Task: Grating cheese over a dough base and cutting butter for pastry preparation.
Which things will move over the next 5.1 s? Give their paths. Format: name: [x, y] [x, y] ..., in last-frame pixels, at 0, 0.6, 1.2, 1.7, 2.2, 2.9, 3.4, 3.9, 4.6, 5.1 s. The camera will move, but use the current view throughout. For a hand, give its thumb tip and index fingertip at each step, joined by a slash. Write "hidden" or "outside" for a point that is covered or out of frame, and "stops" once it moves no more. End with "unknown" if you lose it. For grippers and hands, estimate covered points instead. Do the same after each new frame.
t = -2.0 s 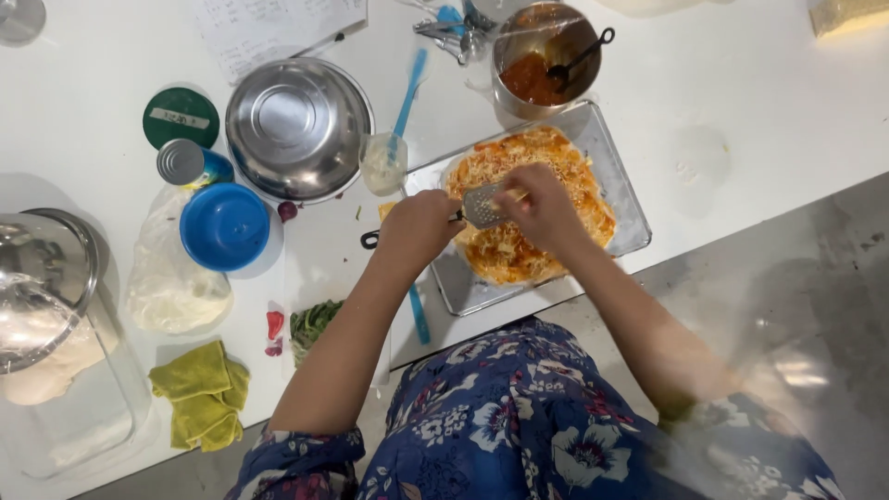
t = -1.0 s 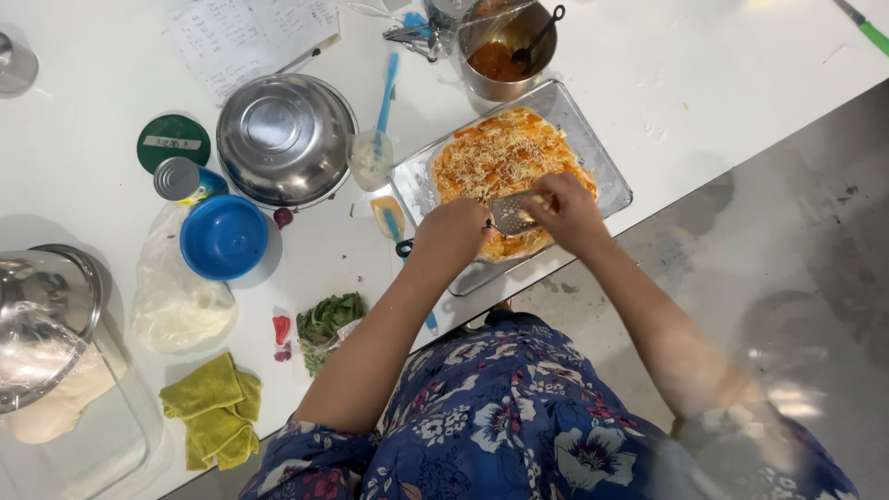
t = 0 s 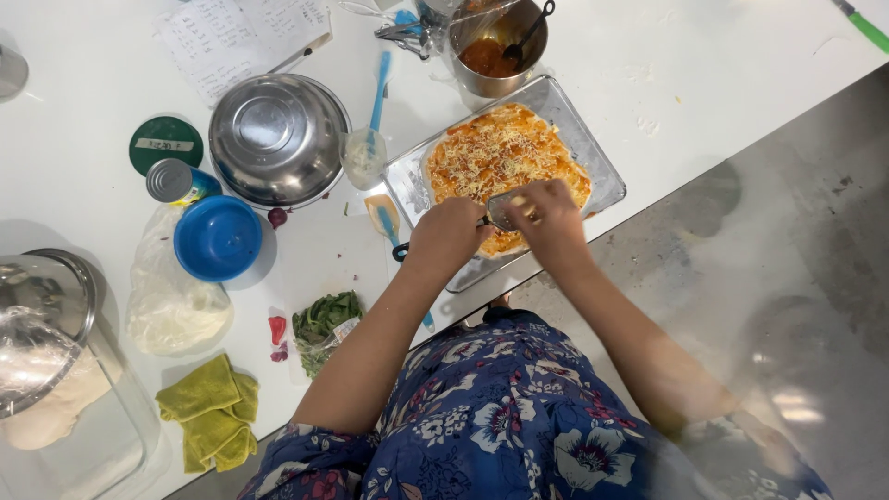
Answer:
metal hand grater with black handle: [495, 214] [492, 227] [489, 226] [496, 221] [492, 230] [479, 212] [467, 198] [456, 184] [441, 181] [414, 176]
left hand: [493, 234]/[482, 227] [480, 247]/[467, 241] [485, 245]/[471, 239] [485, 242]/[471, 237] [485, 247]/[475, 241] [468, 234]/[456, 230] [459, 220]/[448, 210] [446, 208]/[434, 201] [441, 199]/[428, 195] [413, 196]/[401, 194]
right hand: [504, 210]/[515, 198] [519, 214]/[533, 197] [512, 213]/[524, 199] [533, 210]/[532, 189] [511, 216]/[518, 198] [471, 209]/[481, 204] [500, 161]/[511, 158] [492, 147]/[502, 146] [447, 158]/[456, 152] [420, 153]/[428, 147]

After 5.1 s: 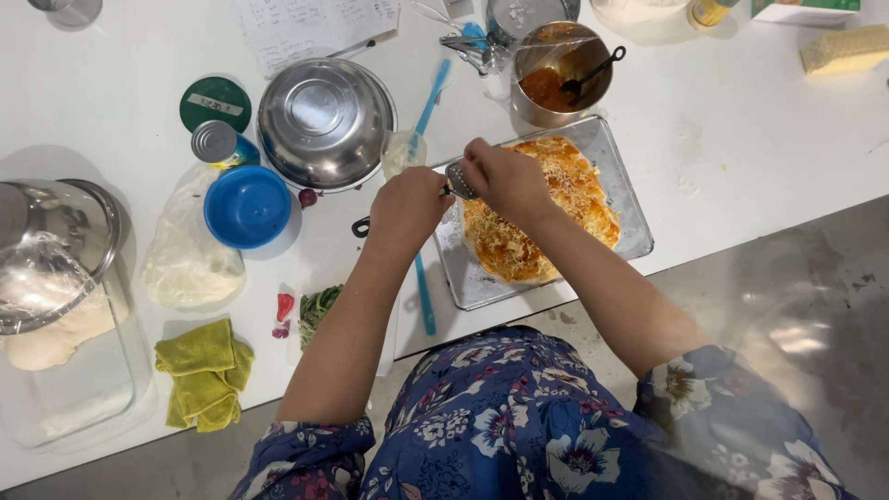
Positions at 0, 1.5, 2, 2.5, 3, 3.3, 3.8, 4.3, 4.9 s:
metal hand grater with black handle: [453, 183] [477, 179] [480, 201] [525, 201] [547, 192] [546, 182] [548, 169] [537, 180] [525, 185]
left hand: [448, 203]/[436, 198] [463, 199]/[451, 191] [464, 222]/[453, 214] [504, 213]/[497, 211] [520, 199]/[520, 201] [525, 190]/[527, 190] [521, 180]/[522, 179] [509, 194]/[511, 191] [512, 201]/[495, 198]
right hand: [465, 162]/[473, 157] [682, 211]/[682, 211] [588, 201]/[591, 194] [590, 198]/[595, 193] [564, 193]/[568, 193] [558, 178]/[566, 182] [570, 162]/[584, 168] [568, 171]/[578, 177] [570, 181]/[573, 186]

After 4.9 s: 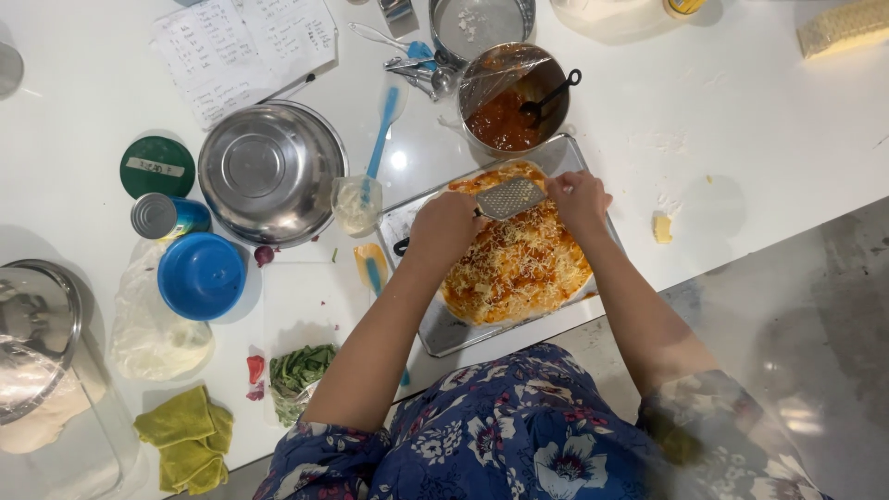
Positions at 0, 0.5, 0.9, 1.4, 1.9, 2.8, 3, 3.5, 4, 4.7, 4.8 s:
metal hand grater with black handle: [496, 204] [502, 229] [502, 224] [501, 219] [493, 216] [522, 268] [524, 275] [493, 282] [427, 302] [427, 299] [434, 290]
left hand: [483, 223]/[467, 220] [502, 227]/[500, 250] [504, 216]/[513, 239] [496, 212]/[506, 235] [487, 211]/[498, 233] [518, 263]/[522, 286] [522, 268]/[527, 292] [485, 276]/[494, 302] [420, 305]/[435, 326] [422, 303]/[433, 322] [429, 299]/[437, 316]
right hand: [548, 185]/[552, 189] [547, 209]/[538, 192] [541, 223]/[536, 193] [539, 222]/[540, 190] [557, 214]/[554, 188] [582, 275]/[581, 240] [554, 296]/[545, 253] [559, 256]/[564, 235] [485, 238]/[482, 226] [497, 229]/[499, 230] [523, 226]/[520, 231]

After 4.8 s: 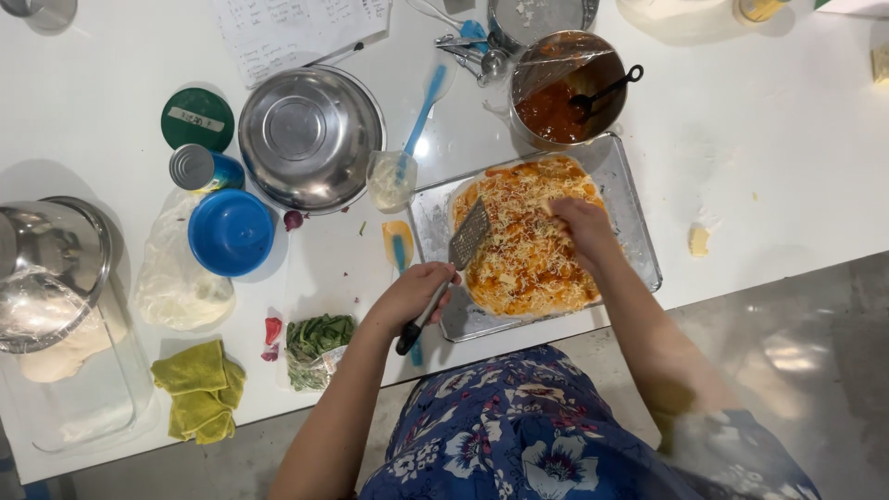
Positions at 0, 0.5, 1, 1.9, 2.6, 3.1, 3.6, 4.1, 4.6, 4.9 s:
metal hand grater with black handle: [458, 258] [561, 249] [572, 253] [591, 255] [610, 243] [578, 250] [586, 240] [582, 249] [586, 247] [577, 245]
tiny scrap of yellow cheese: [537, 212] [593, 242] [600, 271] hidden hidden hidden hidden hidden hidden hidden
left hand: [453, 267]/[458, 285] [536, 281]/[528, 262] [548, 287]/[539, 268] [558, 286]/[549, 272] [569, 271]/[563, 256] [546, 280]/[542, 260] [553, 271]/[538, 260] [555, 275]/[539, 265] [551, 275]/[537, 265] [544, 275]/[532, 263]
right hand: [555, 204]/[550, 209] [602, 239]/[604, 242] [575, 259]/[587, 256] [610, 232]/[642, 216] [590, 241]/[665, 219] [607, 223]/[674, 208] [572, 243]/[643, 207] [574, 248]/[623, 210] [594, 235]/[654, 208] [605, 222]/[673, 202]

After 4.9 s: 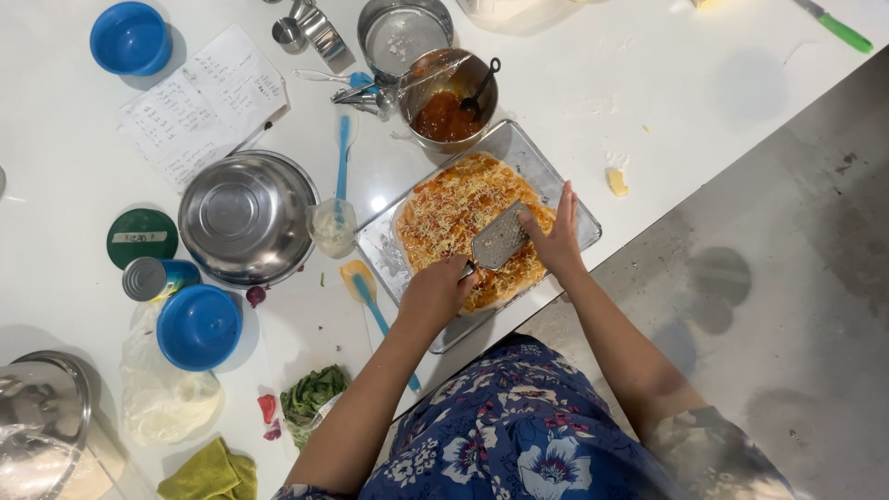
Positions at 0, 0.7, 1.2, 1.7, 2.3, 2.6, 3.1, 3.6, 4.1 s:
metal hand grater with black handle: [495, 242] [499, 228] [487, 235] [491, 232] [477, 250] [481, 249] [462, 265] [453, 275] [442, 267]
left hand: [475, 277]/[463, 271] [474, 261]/[461, 257] [469, 267]/[456, 264] [469, 263]/[457, 260] [475, 242]/[487, 271] [471, 243]/[481, 271] [451, 256]/[462, 284] [441, 270]/[450, 296] [432, 267]/[443, 294]
right hand: [519, 215]/[571, 180] [540, 193]/[588, 171] [503, 214]/[554, 174] [523, 192]/[575, 169] [500, 265]/[492, 229] [532, 234]/[531, 207] [506, 253]/[502, 226] [503, 256]/[498, 230] [506, 225]/[503, 212]

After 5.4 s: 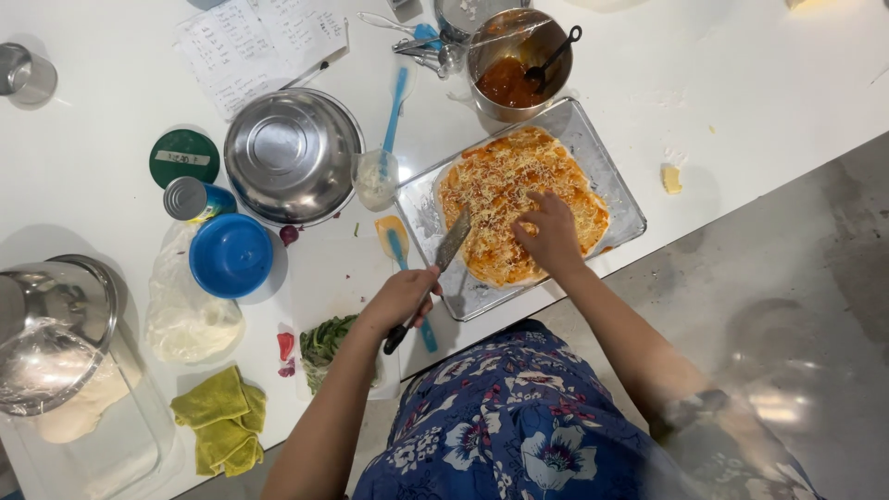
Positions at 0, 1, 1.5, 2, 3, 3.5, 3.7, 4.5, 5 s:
metal hand grater with black handle: [439, 264] [431, 252] [443, 251] [428, 238] [426, 254] [471, 251] [459, 252] [350, 271] [355, 290]
small chunk of yellow cheese: [671, 178] [671, 178] [671, 178] [671, 178] [628, 180] [493, 227] [585, 170] [639, 167] [639, 167]
left hand: [435, 267]/[437, 295] [432, 273]/[422, 293] [442, 273]/[433, 287] [428, 282]/[412, 274] [437, 300]/[421, 296] [469, 282]/[469, 288] [463, 283]/[455, 287] [379, 294]/[358, 293] [338, 345]/[282, 334]
right hand: [513, 229]/[519, 229] [554, 215]/[563, 211] [537, 218]/[536, 208] [547, 230]/[538, 218] [614, 191]/[621, 177] [503, 230]/[498, 217] [580, 173]/[584, 158] [535, 206]/[536, 181] [535, 219]/[527, 201]

